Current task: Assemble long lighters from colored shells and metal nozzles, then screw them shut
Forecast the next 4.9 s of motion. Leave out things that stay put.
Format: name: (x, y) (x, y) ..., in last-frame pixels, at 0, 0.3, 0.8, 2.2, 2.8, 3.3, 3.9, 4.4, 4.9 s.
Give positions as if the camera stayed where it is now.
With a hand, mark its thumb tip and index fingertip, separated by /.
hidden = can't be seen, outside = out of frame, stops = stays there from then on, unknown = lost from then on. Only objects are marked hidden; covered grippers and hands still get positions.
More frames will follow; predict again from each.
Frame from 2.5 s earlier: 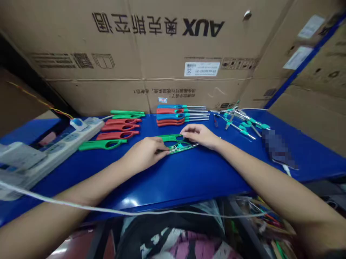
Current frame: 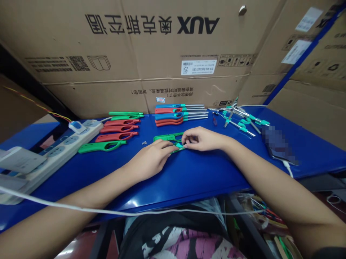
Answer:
green lighter shell cover: (168, 137) (168, 137) (168, 137) (172, 140) (173, 146) stops
left hand: (169, 154)/(180, 150) (169, 153)/(178, 150) (169, 153)/(180, 150) (167, 146)/(172, 138) (169, 153)/(173, 144) (170, 151)/(172, 145) (170, 151)/(172, 145) (169, 151)/(171, 145) (170, 149)/(172, 143)
right hand: (185, 147)/(183, 146) (187, 146)/(186, 146) (189, 146)/(185, 145) (184, 136)/(178, 133) (182, 148)/(178, 141) stops

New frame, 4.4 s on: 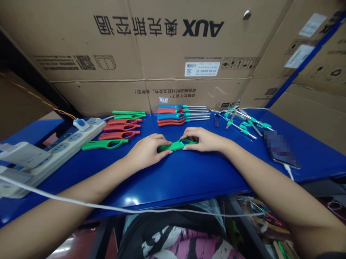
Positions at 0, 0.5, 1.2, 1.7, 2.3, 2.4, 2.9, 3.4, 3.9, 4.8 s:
green lighter shell cover: (175, 145) (175, 144) (175, 142) (174, 142) (175, 145) (175, 145) (175, 145) (176, 145) (169, 134) (167, 137)
left hand: (171, 151)/(173, 145) (172, 149)/(174, 143) (170, 148)/(171, 141) (171, 148)/(171, 141) (171, 150)/(172, 145) (171, 152)/(172, 145) (173, 151)/(173, 144) (172, 153)/(172, 145) (166, 140)/(164, 136) (173, 151)/(182, 148)
right hand: (184, 150)/(181, 142) (185, 147)/(181, 140) (185, 146)/(178, 135) (185, 144)/(180, 136) (185, 149)/(183, 142) (186, 150)/(183, 142) (185, 148)/(183, 141) (185, 150)/(185, 142) (187, 135)/(185, 131) (188, 146)/(186, 145)

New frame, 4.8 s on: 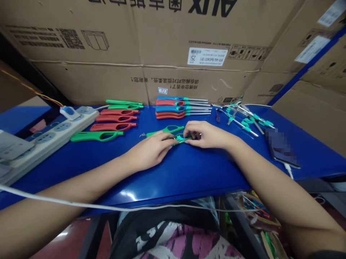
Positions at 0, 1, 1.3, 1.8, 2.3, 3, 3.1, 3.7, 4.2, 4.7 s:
right hand: (187, 141)/(185, 140) (188, 142)/(184, 143) (187, 144)/(183, 145) (186, 144)/(182, 146) (187, 145)/(182, 147) (186, 145)/(182, 147) (185, 146)/(182, 147) (190, 142)/(189, 145) (191, 142)/(188, 145) (189, 142)/(184, 144)

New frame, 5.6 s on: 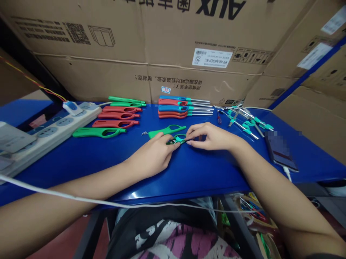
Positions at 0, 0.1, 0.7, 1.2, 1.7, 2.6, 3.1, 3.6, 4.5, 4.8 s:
green lighter shell cover: (167, 131) (167, 131) (170, 129) (168, 130) (163, 128) (172, 118) (176, 136) (175, 140) stops
left hand: (171, 150)/(181, 145) (171, 150)/(181, 145) (171, 146)/(180, 146) (160, 132)/(161, 126) (155, 134)/(155, 129) (163, 118)/(161, 112) (165, 143)/(161, 138) (164, 146)/(162, 140) stops
right hand: (189, 144)/(184, 144) (190, 144)/(184, 143) (192, 130)/(188, 130) (194, 129)/(189, 128) (193, 130)/(188, 129) (190, 125)/(190, 122) (194, 140)/(194, 137) (194, 144)/(194, 140) stops

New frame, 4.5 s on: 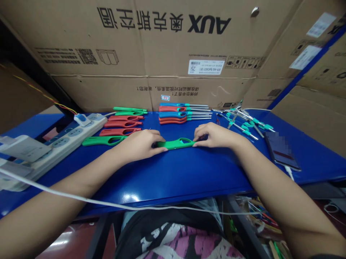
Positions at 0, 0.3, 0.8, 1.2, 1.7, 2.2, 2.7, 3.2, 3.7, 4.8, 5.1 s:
green lighter shell cover: (176, 144) (176, 144) (176, 144) (177, 144) (177, 140) (176, 139) (175, 139) (173, 137) stops
green lighter body with metal nozzle: (177, 147) (177, 147) (177, 148) (178, 146) (178, 142) (178, 141) (177, 141) stops
left hand: (167, 149)/(165, 144) (166, 149)/(166, 144) (166, 149)/(166, 144) (164, 150)/(164, 148) (170, 145)/(163, 145) (171, 145)/(167, 144) (172, 145)/(172, 137) (174, 144)/(175, 137) (171, 145)/(170, 140) stops
right hand: (193, 147)/(194, 146) (193, 147)/(195, 145) (193, 147)/(195, 146) (196, 146)/(196, 145) (191, 141)/(196, 142) (186, 142)/(187, 139) (187, 140)/(185, 136) (189, 135)/(181, 134) (184, 138)/(183, 138) stops

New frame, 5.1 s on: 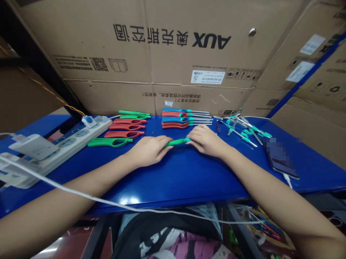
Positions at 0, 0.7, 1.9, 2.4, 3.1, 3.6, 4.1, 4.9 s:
green lighter shell cover: (174, 142) (172, 146) (173, 143) (173, 142) (173, 146) (178, 144) (182, 148) (183, 155)
green lighter body with metal nozzle: (177, 143) (175, 146) (176, 144) (175, 143) (175, 146) (180, 146) (185, 150) (185, 156)
small red-handled screwdriver: (218, 127) (218, 127) (218, 127) (218, 127) (218, 127) (218, 127) (218, 125) (144, 133)
left hand: (172, 148)/(172, 143) (173, 151)/(173, 151) (171, 148)/(173, 142) (170, 147)/(170, 142) (170, 151)/(168, 149) (170, 150)/(173, 140) (172, 154)/(175, 145) (176, 162)/(178, 155)
right hand: (188, 143)/(186, 141) (187, 144)/(188, 146) (185, 145)/(183, 144) (188, 144)/(190, 144) (186, 147)/(188, 148) (197, 142)/(197, 140) (219, 127)/(218, 123) (159, 130)/(156, 131)

